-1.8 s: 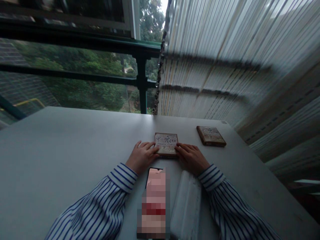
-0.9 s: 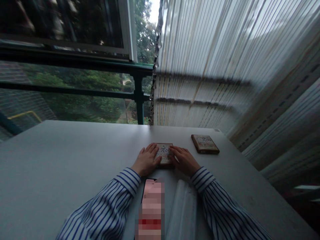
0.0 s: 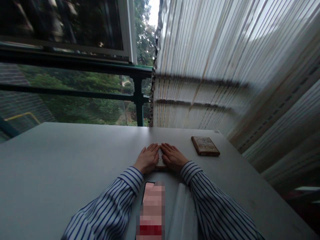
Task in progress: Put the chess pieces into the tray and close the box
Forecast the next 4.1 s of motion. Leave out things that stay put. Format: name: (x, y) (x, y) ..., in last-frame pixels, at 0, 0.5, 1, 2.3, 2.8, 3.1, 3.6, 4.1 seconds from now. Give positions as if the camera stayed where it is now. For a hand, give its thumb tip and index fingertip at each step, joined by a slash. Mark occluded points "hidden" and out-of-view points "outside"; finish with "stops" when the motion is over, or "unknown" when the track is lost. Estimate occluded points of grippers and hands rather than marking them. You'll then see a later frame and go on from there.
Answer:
left hand: (158, 154)/(160, 146) (160, 155)/(161, 147) (162, 160)/(161, 150) (152, 155)/(156, 152) (150, 151)/(152, 149) (151, 150)/(152, 149) (155, 152)/(153, 150) (155, 153)/(154, 150)
right hand: (163, 156)/(160, 146) (167, 158)/(167, 147) unknown

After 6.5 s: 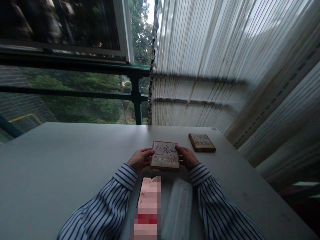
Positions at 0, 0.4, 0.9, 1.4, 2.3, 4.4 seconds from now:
flat square chess box: (165, 155) (161, 153) (166, 153) (173, 155) (189, 158) (214, 168)
left hand: (156, 152)/(157, 150) (151, 150)/(153, 149) (155, 150)/(157, 149) (161, 151)/(163, 151) (177, 153)/(175, 152) (203, 165)/(204, 166)
right hand: (175, 146)/(174, 151) (172, 151)/(171, 151) (177, 152)/(175, 152) (184, 153)/(182, 152) (200, 156)/(201, 154) (225, 167)/(222, 166)

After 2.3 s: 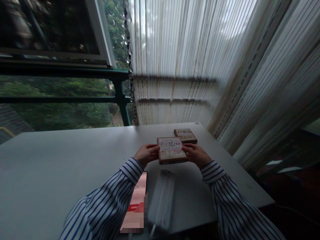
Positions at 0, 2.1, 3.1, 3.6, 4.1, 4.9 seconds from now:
flat square chess box: (172, 150) (195, 157) stops
left hand: (161, 147)/(159, 146) (186, 155)/(186, 156) (187, 157)/(187, 158) (187, 156)/(182, 153) (200, 170)/(191, 152) (198, 172)/(192, 154)
right hand: (182, 147)/(182, 146) (204, 155)/(202, 155) (205, 155)/(202, 154) (205, 154)/(203, 153) (198, 157)/(196, 148) (197, 158)/(196, 149)

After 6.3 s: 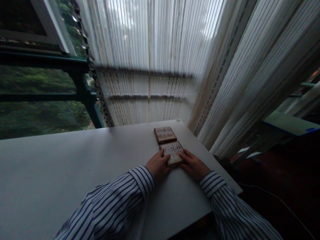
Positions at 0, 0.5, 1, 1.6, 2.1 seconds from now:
left hand: (170, 170)/(170, 156) (169, 168)/(169, 154) (169, 167)/(169, 154) (172, 164)/(169, 157) (174, 162)/(170, 150)
right hand: (182, 165)/(179, 154) (181, 164)/(179, 153) (181, 164)/(178, 153) (176, 156)/(175, 147) (175, 157)/(174, 148)

